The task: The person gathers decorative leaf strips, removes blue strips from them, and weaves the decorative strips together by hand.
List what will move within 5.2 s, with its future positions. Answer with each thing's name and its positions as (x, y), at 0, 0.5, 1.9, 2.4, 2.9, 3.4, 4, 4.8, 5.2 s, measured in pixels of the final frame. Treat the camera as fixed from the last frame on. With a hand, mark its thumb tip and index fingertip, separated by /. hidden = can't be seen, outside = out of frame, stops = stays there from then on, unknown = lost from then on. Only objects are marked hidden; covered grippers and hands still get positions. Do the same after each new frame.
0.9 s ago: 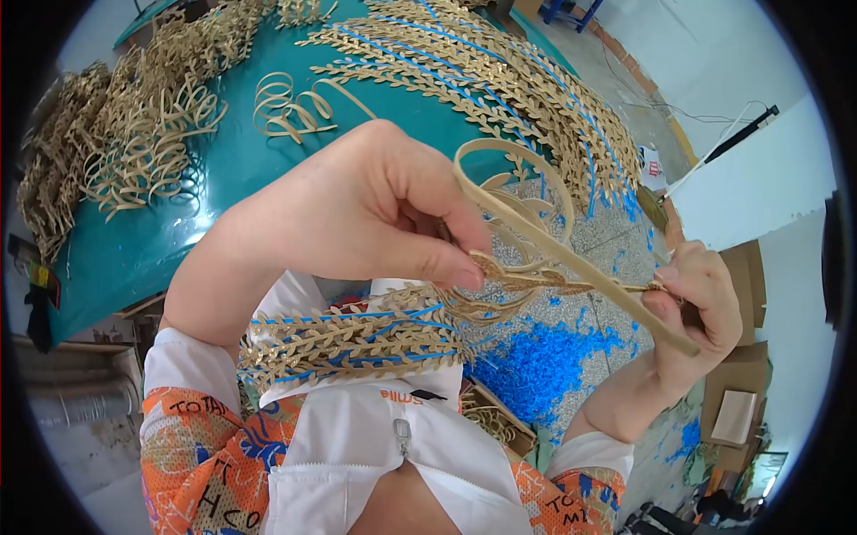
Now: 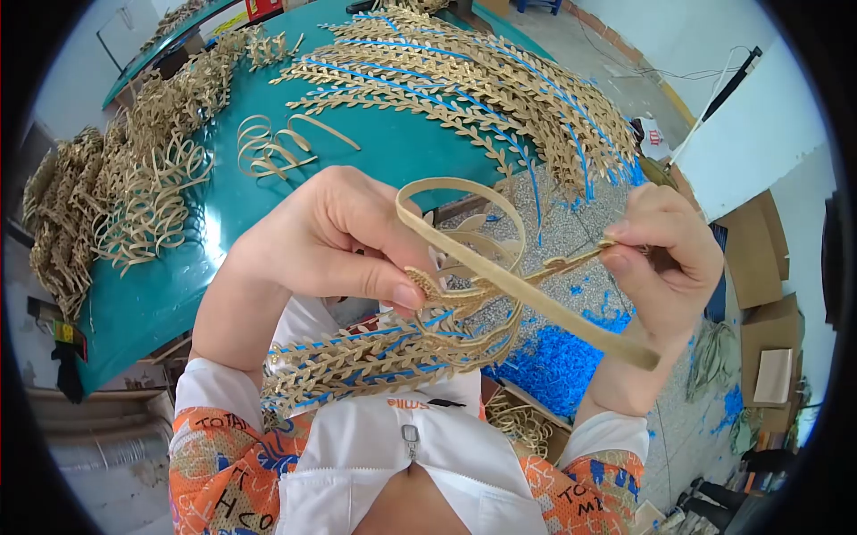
coiled gold leaf strip with plain band: (475, 288) (472, 313) (471, 258) (450, 304) (413, 348) (394, 332) (365, 278) (345, 285) (334, 270)
left hand: (413, 313)/(419, 289) (382, 322)/(401, 303) (438, 283)/(442, 259) (415, 328)/(420, 307) (368, 384)/(376, 365) (337, 359)/(365, 332) (359, 295)/(345, 267) (340, 318)/(329, 298) (332, 302)/(315, 285)
right hand: (599, 251)/(620, 229) (558, 269)/(565, 238) (541, 265)/(557, 232) (609, 234)/(533, 208) (496, 240)/(453, 205) (387, 281)/(374, 274) (352, 268)/(400, 156) (373, 222)/(396, 155) (347, 200)/(389, 119)

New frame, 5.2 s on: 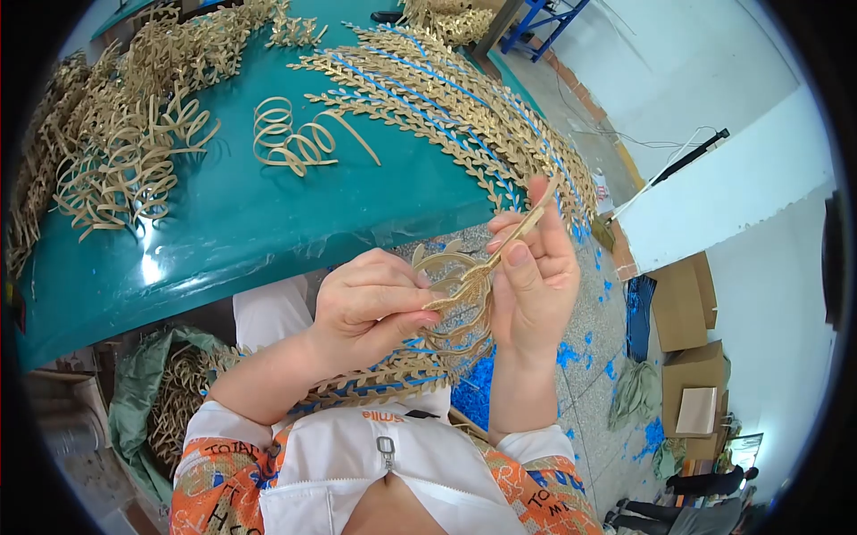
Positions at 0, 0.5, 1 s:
coiled gold leaf strip with plain band: (466, 292) (409, 262) (333, 186)
left hand: (438, 318)/(436, 302) (360, 270)/(380, 251) (300, 195)/(309, 176)
right hand: (515, 242)/(531, 184) (472, 162)/(458, 163) (364, 98)/(355, 93)

